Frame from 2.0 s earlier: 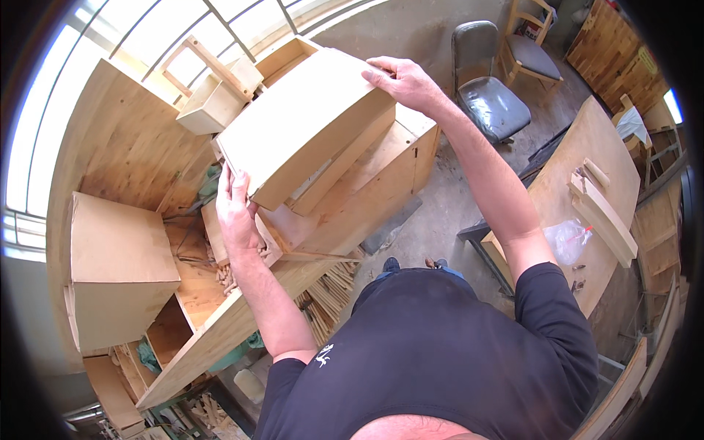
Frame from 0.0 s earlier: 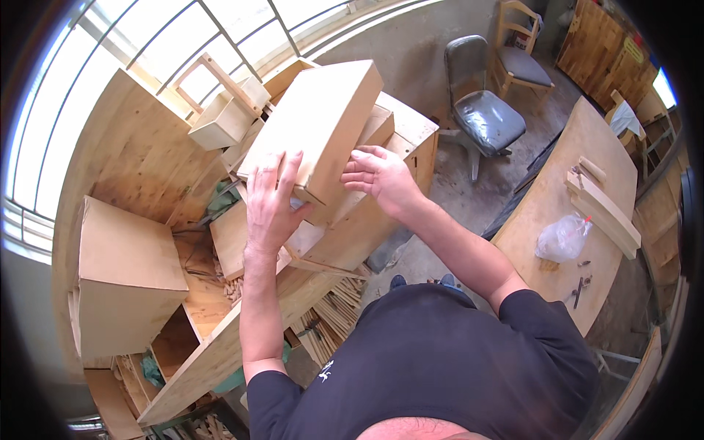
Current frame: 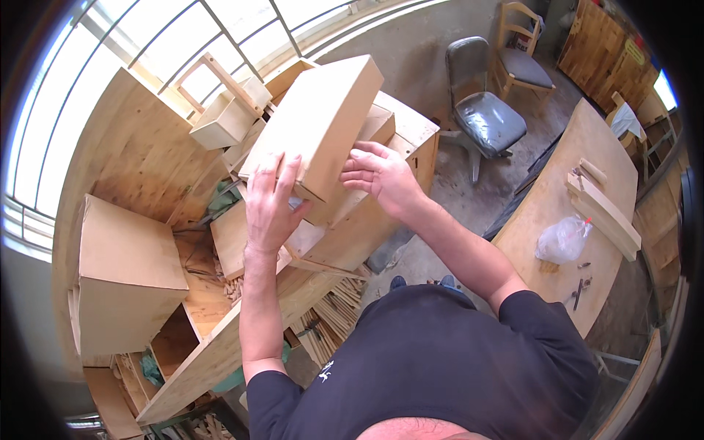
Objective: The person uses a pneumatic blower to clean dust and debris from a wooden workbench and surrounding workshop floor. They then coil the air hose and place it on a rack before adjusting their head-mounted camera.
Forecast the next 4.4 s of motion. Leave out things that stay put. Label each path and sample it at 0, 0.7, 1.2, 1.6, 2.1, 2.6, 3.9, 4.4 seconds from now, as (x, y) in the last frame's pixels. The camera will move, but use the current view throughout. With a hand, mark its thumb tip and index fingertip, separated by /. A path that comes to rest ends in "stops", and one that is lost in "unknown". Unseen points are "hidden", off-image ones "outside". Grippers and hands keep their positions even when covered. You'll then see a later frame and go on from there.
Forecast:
flat cardboard box: (316, 128) (289, 125) (319, 138) (318, 137) (318, 138) (319, 136) (310, 135) (309, 128)
left hand: (308, 201)/(289, 153) (225, 172)/(221, 172) (267, 174)/(243, 169) (346, 159)/(320, 137) (340, 153)/(330, 113) (291, 141)/(299, 101) (289, 137)/(324, 107) (289, 135)/(299, 98)
right hand: (356, 151)/(350, 144) (353, 109)/(362, 81) (365, 130)/(398, 94) (364, 139)/(374, 127) (364, 139)/(375, 121) (355, 143)/(369, 123) (340, 141)/(359, 98) (346, 130)/(372, 87)

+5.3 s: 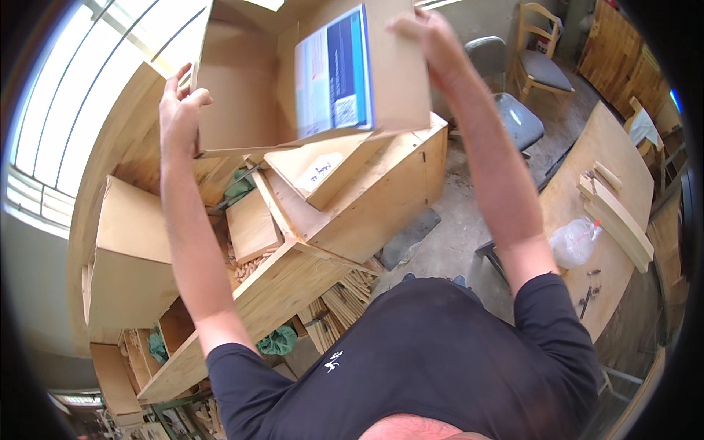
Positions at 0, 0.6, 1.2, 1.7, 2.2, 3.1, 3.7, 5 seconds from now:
flat cardboard box: (308, 75) (309, 129) (335, 125) (334, 126) (329, 137) stops
left hand: (210, 96)/(194, 66) (327, 168)/(299, 166) (273, 184)/(254, 177) (293, 186)/(267, 173) (384, 267)/(388, 264) (465, 325)/(466, 324) (465, 326)/(465, 326) (442, 328)/(454, 350)
right hand: (390, 29)/(381, 17) (250, 95)/(234, 104) (371, 152)/(338, 115) (407, 96)/(406, 82) (428, 248)/(423, 244) (472, 347)/(474, 343) (469, 351)/(468, 350) (516, 376)/(511, 369)

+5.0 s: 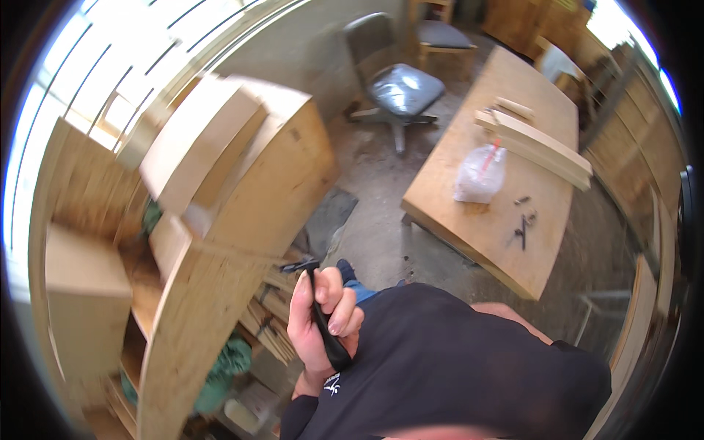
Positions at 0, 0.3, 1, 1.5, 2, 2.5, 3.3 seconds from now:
black pouch with buckle strap: (328, 324) (290, 381) (294, 340) (246, 345) (242, 315) (311, 286) (242, 218)
left hand: (297, 277)/(317, 299) (214, 326)/(252, 341) (267, 344)/(267, 338) (261, 273)/(231, 268) (218, 429)/(185, 388) (172, 399)/(145, 365) (179, 351)/(166, 333)
right hand: (470, 324)/(462, 320) (377, 311)/(336, 290) (297, 361)/(299, 353) (227, 325)/(246, 332) (172, 238)/(186, 257) (302, 113)/(301, 137) (198, 95)/(180, 120)

